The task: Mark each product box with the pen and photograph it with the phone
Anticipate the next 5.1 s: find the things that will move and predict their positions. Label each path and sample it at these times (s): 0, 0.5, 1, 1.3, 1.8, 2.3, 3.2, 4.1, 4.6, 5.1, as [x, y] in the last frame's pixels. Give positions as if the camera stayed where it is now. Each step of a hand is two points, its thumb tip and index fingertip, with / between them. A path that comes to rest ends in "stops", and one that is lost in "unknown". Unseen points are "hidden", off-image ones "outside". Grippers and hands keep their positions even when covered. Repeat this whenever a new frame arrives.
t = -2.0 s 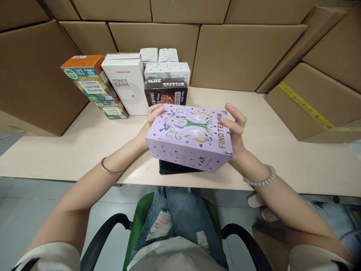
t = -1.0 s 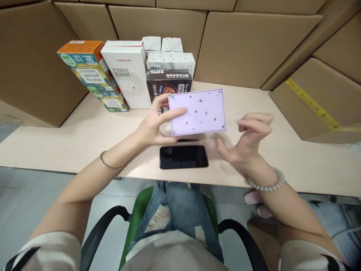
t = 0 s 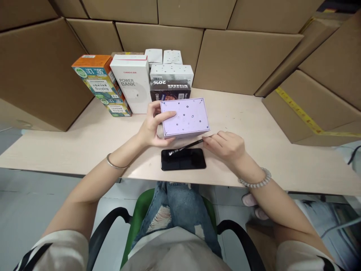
purple patterned box: [185, 118] [182, 119] [179, 119] [179, 120] [182, 115] [180, 114] [182, 113] [168, 120] [168, 120] hidden
black pen: [187, 146] [264, 87] [226, 74] [223, 72] [256, 103] [180, 144] [179, 138] stops
black smartphone: [183, 159] [183, 159] [183, 159] [183, 159] [183, 159] [183, 159] [182, 159] [210, 96] [208, 98] [193, 134]
right hand: [204, 138]/[205, 144] [193, 93]/[195, 113] [178, 91]/[186, 115] [177, 92]/[186, 115] [202, 106]/[215, 109] [199, 144]/[198, 145] [185, 172]/[180, 151] [206, 128]/[208, 83] [204, 127]/[206, 82] [196, 152]/[189, 117]

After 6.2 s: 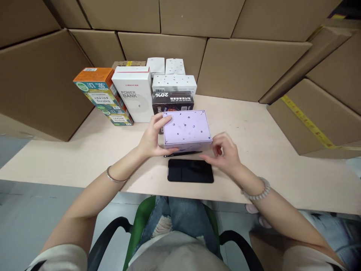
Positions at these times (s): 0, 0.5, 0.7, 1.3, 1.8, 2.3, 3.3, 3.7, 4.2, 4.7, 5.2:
purple patterned box: [187, 129] [206, 137] [223, 124] [222, 90] stops
dark snack box marked 20%: [173, 102] [173, 102] [173, 102] [173, 102] [173, 102] [175, 119] [195, 133] [186, 134] [187, 132] [176, 126] [181, 132]
black pen: [183, 154] [183, 154] [183, 154] [183, 154] [183, 154] [183, 154] [183, 154] [183, 154] [183, 154] [183, 156] [233, 169]
left hand: [177, 154]/[170, 118] [183, 162]/[182, 129] [184, 154]/[191, 132] [183, 149]/[189, 129] [170, 134]/[168, 125] [171, 129]/[159, 107] [176, 145]/[172, 124] [163, 128]/[163, 108] [167, 134]/[163, 107] [157, 128]/[152, 105] [166, 136]/[160, 108]
right hand: [197, 159]/[205, 146] [207, 157]/[205, 126] [221, 147]/[218, 124] [209, 105]/[234, 100] [203, 121]/[211, 111] [184, 130]/[194, 119] unknown

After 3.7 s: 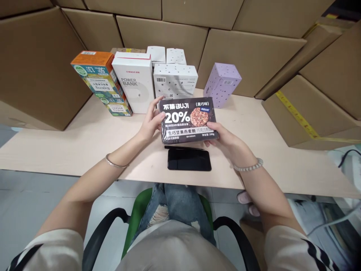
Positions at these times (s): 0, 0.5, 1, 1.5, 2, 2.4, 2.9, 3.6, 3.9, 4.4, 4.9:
dark snack box marked 20%: [188, 120] [188, 118] [177, 113] [183, 119] [188, 125] [184, 121] [181, 117] [180, 116] [181, 115] [178, 116] [176, 116]
black pen: [182, 147] [182, 147] [182, 145] [235, 151] [224, 138] [193, 158] [179, 145] [180, 139] stops
black smartphone: [189, 160] [189, 160] [189, 160] [189, 160] [189, 160] [189, 160] [189, 160] [187, 160] [185, 152] [204, 117] [203, 119]
left hand: [163, 117]/[163, 97] [168, 123]/[164, 96] [157, 117]/[153, 94] [166, 125]/[161, 97] [174, 132]/[170, 103] [169, 128]/[164, 96] [166, 123]/[160, 93] stops
right hand: [204, 121]/[195, 128] [216, 108]/[198, 128] [192, 146]/[190, 145] [202, 135]/[202, 136] [195, 128]/[197, 134] [194, 142]/[191, 145] [190, 144]/[188, 142] [192, 171]/[187, 153] [190, 162]/[185, 144] [198, 137]/[215, 113] [196, 137]/[213, 109]

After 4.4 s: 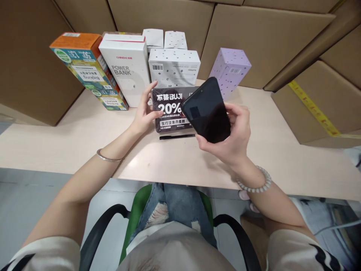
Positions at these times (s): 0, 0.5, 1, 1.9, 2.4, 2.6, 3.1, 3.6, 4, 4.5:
dark snack box marked 20%: [176, 110] [174, 110] [179, 103] [184, 92] [273, 70] [313, 59] [257, 79] [255, 73] stops
white avocado Super Meal box: [174, 68] [174, 68] [174, 68] [174, 68] [174, 68] [174, 68] [174, 68] [174, 68] [174, 68] [173, 75]
black smartphone: [206, 111] [205, 113] [190, 125] [181, 154] stops
left hand: [163, 116]/[155, 83] [163, 117]/[155, 83] [164, 117]/[155, 84] [164, 111]/[151, 90] [169, 109]/[172, 101] [166, 103]/[169, 102] [165, 102]/[166, 101] [166, 102]/[166, 101] [169, 110]/[167, 102] [167, 111]/[168, 109]
right hand: [199, 134]/[219, 105] [196, 133]/[217, 101] [192, 144]/[197, 114] [188, 126]/[192, 136] unknown

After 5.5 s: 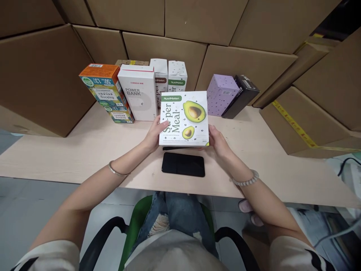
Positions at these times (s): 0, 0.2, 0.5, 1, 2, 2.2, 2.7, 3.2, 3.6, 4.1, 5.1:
white avocado Super Meal box: [184, 118] [186, 119] [190, 115] [189, 117] [194, 131] [194, 131] [188, 119] [184, 118] [186, 122] [189, 124] [194, 125]
black pen: [179, 148] [179, 148] [179, 148] [179, 148] [179, 148] [179, 148] [179, 148] [179, 148] [183, 149] [212, 152] [202, 164]
left hand: [169, 122]/[167, 117] [171, 122]/[170, 114] [172, 123]/[171, 112] [173, 126]/[172, 117] [179, 143]/[178, 117] [181, 146]/[178, 121] [170, 121]/[168, 109] [172, 129]/[157, 101] [173, 134]/[161, 101] [177, 139]/[166, 104] [182, 138]/[167, 102]
right hand: [208, 124]/[196, 124] [199, 133]/[197, 123] [197, 139]/[213, 112] [197, 140]/[212, 113] [203, 145]/[212, 112] [203, 144]/[207, 117] [200, 140]/[200, 128] [189, 149]/[188, 145] [193, 145]/[195, 150] [197, 142]/[195, 141] [192, 143]/[189, 145]

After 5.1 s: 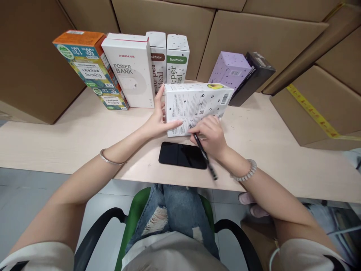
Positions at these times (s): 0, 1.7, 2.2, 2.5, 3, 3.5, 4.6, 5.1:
white avocado Super Meal box: [195, 108] hidden hidden hidden [188, 103] [193, 105] [218, 93] [246, 93]
black pen: [204, 154] [158, 135] stops
black smartphone: [183, 155] [187, 131] [186, 130] [187, 130] [178, 145] [177, 155] stops
right hand: [192, 130]/[189, 133] [188, 145]/[199, 120] [187, 144]/[200, 118] [187, 146]/[199, 119] [185, 157]/[179, 134] [180, 167]/[177, 145] [220, 117]/[236, 92] [235, 115]/[241, 104]

